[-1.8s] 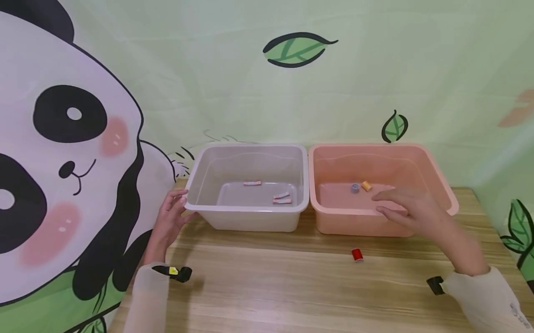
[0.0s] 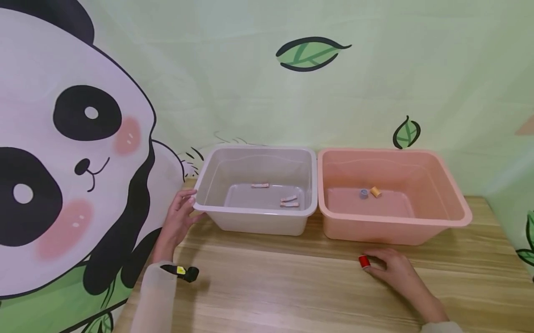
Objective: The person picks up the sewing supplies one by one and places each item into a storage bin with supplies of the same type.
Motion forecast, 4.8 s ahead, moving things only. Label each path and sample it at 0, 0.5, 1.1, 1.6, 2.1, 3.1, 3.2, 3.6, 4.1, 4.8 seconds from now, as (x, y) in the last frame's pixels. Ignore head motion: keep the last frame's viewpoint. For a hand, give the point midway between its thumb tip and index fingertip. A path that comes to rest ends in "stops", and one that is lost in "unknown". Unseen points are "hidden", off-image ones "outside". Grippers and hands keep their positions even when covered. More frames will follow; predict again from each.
red thread spool: (365, 262) (367, 259) (370, 250) (363, 243) (356, 236) (365, 226) (370, 221) (382, 199) (377, 180) (364, 162)
right hand: (353, 253) (355, 252) (359, 245) (354, 239) (344, 231) (352, 222) (355, 217) (360, 197) (363, 187) (351, 165)

